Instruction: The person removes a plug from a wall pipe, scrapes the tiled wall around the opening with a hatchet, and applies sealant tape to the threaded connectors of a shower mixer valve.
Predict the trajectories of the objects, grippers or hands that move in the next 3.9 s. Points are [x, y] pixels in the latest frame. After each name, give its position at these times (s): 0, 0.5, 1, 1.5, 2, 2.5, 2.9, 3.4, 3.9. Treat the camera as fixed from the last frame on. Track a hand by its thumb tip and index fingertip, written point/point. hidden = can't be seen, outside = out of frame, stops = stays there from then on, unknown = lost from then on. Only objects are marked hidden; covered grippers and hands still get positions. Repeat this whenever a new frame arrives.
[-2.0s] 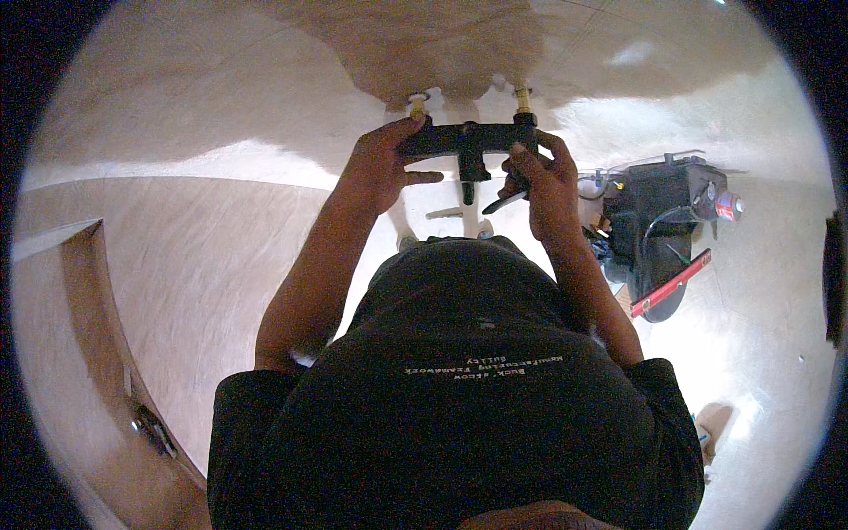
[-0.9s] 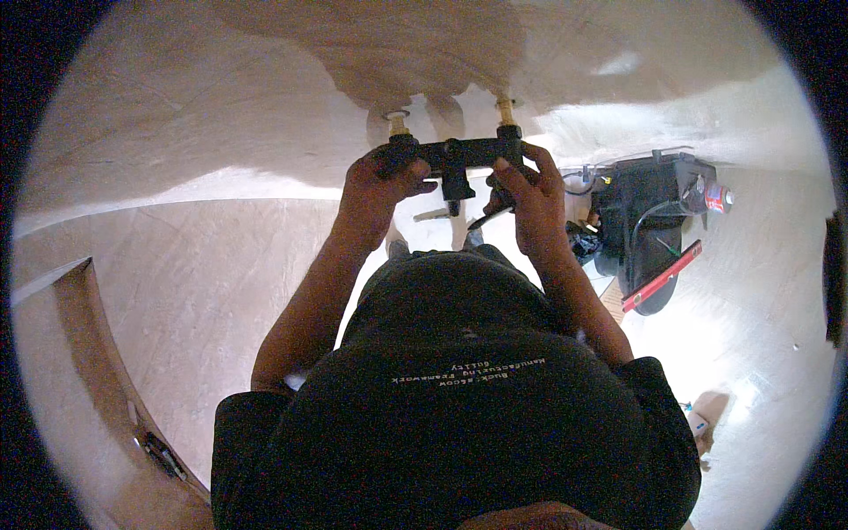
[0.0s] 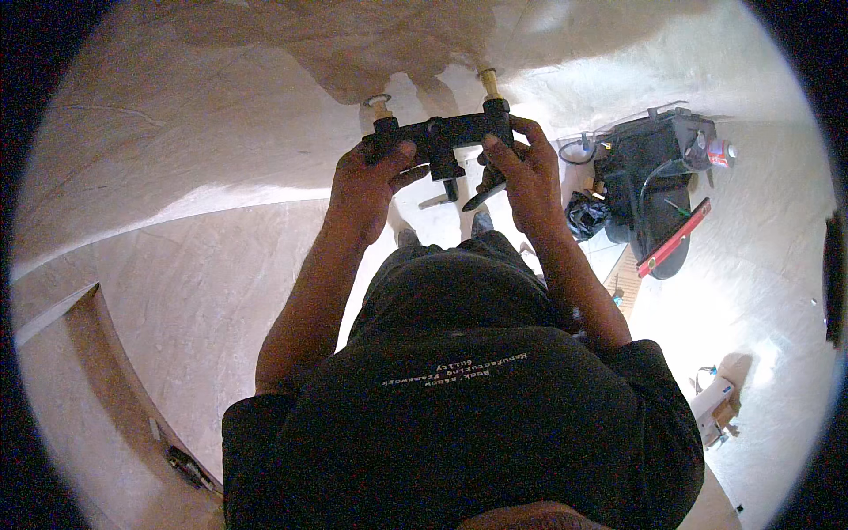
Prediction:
black shower mixer valve: [441, 134] [438, 137] [435, 136] [435, 132] [434, 132] [432, 132] [435, 136] [458, 188] [464, 235]
brass threaded pipe fitting with white tape: [488, 79] [487, 79] [484, 79] [483, 77] [482, 76] [483, 75] [481, 74] [487, 108] [494, 162]
left hand: [411, 145]/[409, 140] [390, 125]/[398, 131] [384, 114]/[391, 123] [371, 112]/[386, 118] [370, 110]/[385, 120] [375, 120]/[380, 114] [369, 111]/[387, 123] [397, 167]/[398, 166] [495, 168]/[499, 147]
right hand: [487, 141]/[495, 127] [483, 141]/[493, 123] [483, 140]/[492, 121] [479, 137]/[491, 120] [480, 137]/[491, 120] [478, 139]/[490, 122] [479, 141]/[490, 122] [501, 189]/[506, 164] [497, 241]/[509, 212]

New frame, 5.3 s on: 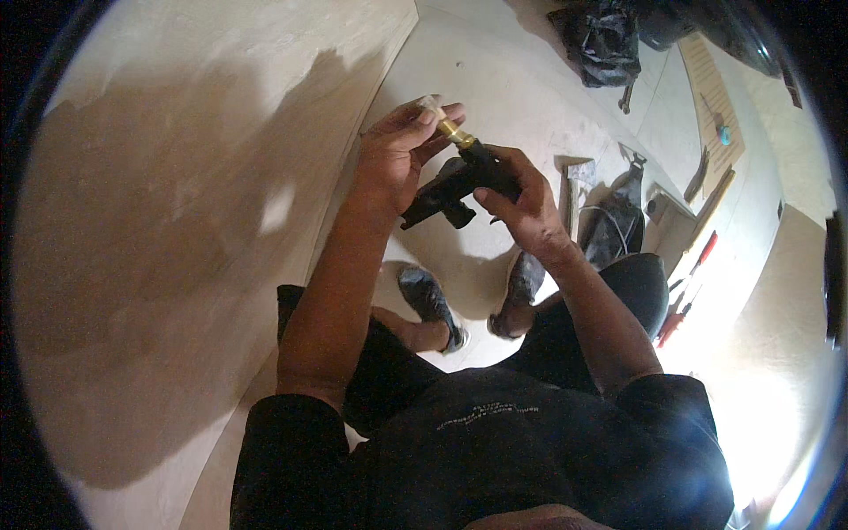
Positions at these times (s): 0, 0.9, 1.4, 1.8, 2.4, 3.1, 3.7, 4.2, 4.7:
black shower mixer valve: [454, 188] [451, 165] [457, 172] [461, 169] [484, 146] [472, 146] stops
brass threaded pipe fitting with white tape: [436, 114] [439, 97] [443, 101] [416, 78] [403, 95] [422, 86] [421, 85] [424, 83] [295, 155]
hatchet with wooden handle: [574, 189] [574, 189] [574, 189] [574, 189] [574, 189] [574, 189] [571, 189] [574, 184] [564, 157]
left hand: [432, 110]/[440, 101] [432, 89]/[442, 82] [428, 89]/[439, 82] [392, 67]/[412, 62] [407, 98]/[403, 85] [409, 83]/[416, 65] [407, 84]/[409, 61] [412, 82]/[410, 55] [289, 151]/[250, 122]
right hand: [478, 193]/[485, 153] [475, 170]/[479, 136] [486, 178]/[488, 145] [491, 163]/[492, 153] [510, 145]/[510, 145] [566, 181]/[581, 188] [563, 181]/[577, 182] [560, 177]/[570, 177] [562, 102]/[551, 105]

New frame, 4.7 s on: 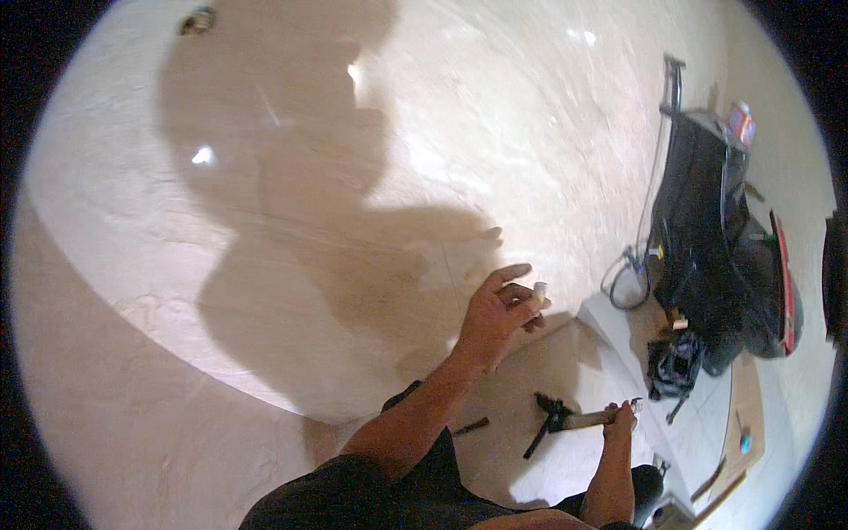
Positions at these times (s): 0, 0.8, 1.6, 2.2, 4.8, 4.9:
brass threaded pipe fitting with white tape: [538, 294] [322, 111] outside outside hidden hidden
hatchet with wooden handle: [613, 415] [602, 385] [569, 350] [500, 74] [596, 503] [596, 504]
left hand: [542, 289]/[532, 273] [338, 117]/[334, 98] outside outside [470, 129]/[451, 113] [471, 132]/[454, 116]
right hand: [629, 398]/[621, 399] [591, 374]/[594, 373] [555, 365]/[557, 361] [527, 119]/[517, 68] [572, 511]/[578, 505] [573, 512]/[579, 508]

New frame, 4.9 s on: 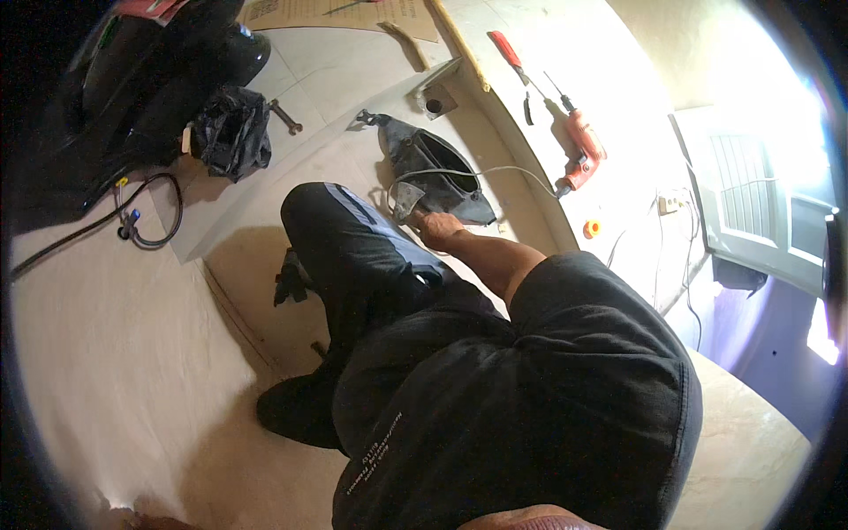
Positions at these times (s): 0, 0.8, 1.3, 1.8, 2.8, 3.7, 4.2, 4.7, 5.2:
hatchet with wooden handle: [415, 208] [425, 220] [425, 220] [425, 220] hidden hidden [289, 139] [127, 324] [126, 471]
dark steel chisel: [319, 350] [319, 350] [319, 350] [319, 350] [319, 350] [275, 338] hidden hidden hidden
left hand: [119, 511]/[117, 517] [126, 517]/[125, 519] [124, 514]/[121, 517] [119, 503]/[117, 500] [282, 342]/[280, 344] [287, 331]/[280, 332] unknown
right hand: [425, 228]/[422, 218] [447, 199]/[449, 195] [554, 134]/[556, 137] [480, 234]/[484, 232] [450, 236]/[452, 223] [424, 212]/[419, 193] [323, 163]/[315, 143] [168, 323]/[144, 314] [156, 463]/[144, 453]

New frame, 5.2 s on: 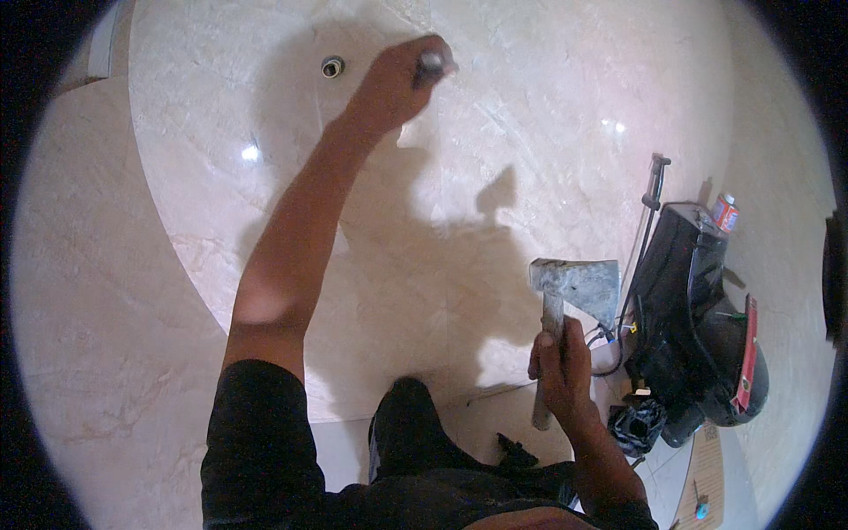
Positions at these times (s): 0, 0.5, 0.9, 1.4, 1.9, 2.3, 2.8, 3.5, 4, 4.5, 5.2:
hatchet with wooden handle: [556, 303] [565, 241] [556, 152] [496, 86] [591, 100] [617, 164] [593, 176] [492, 60] [571, 71] [537, 44] [524, 50]
dark steel chisel: [431, 65] [448, 95] [449, 86] [445, 69] [442, 73] [436, 46] [462, 67] [454, 51] [433, 31] [440, 37] [410, 24]
left hand: [438, 64]/[441, 57] [454, 108]/[461, 95] [455, 92]/[459, 80] [461, 73]/[465, 55] [431, 77]/[449, 65] [436, 68]/[455, 53] [466, 64]/[460, 51] [461, 57]/[457, 45] [450, 47]/[442, 36] [455, 49]/[454, 41] [429, 30]/[419, 38]
right hand: [542, 336]/[545, 324] [553, 272]/[540, 265] [514, 170]/[512, 156] [492, 113]/[508, 111] [566, 113]/[547, 137] [608, 180]/[577, 206] [589, 190]/[561, 214] [491, 90]/[505, 93] [548, 95]/[545, 121] [513, 58]/[512, 74] [506, 64]/[516, 91]

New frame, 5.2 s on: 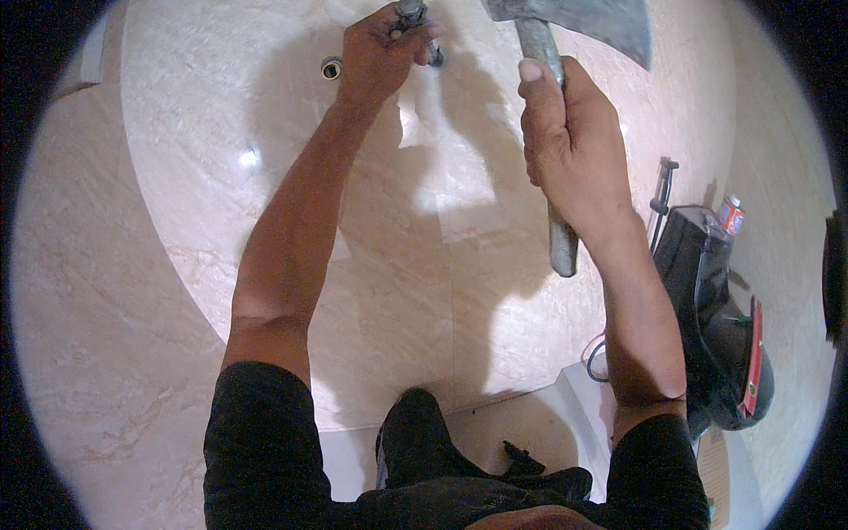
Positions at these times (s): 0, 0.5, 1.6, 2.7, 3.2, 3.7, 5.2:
hatchet with wooden handle: [543, 50] [589, 160] [567, 68] [543, 77] [522, 91] [545, 68] [635, 226]
dark steel chisel: [416, 20] [424, 27] [444, 32] [460, 81] [463, 64] [438, 29] [421, 43]
left hand: [436, 27]/[425, 35] [427, 33]/[433, 28] [455, 45]/[461, 46] [446, 75]/[461, 57] [461, 69]/[465, 51] [451, 34]/[456, 32] outside
right hand: [529, 65]/[535, 94] [466, 15]/[497, 40] [547, 80]/[548, 107] [529, 98]/[533, 126] [507, 117]/[519, 134] [531, 87]/[539, 114] [625, 237]/[608, 261]

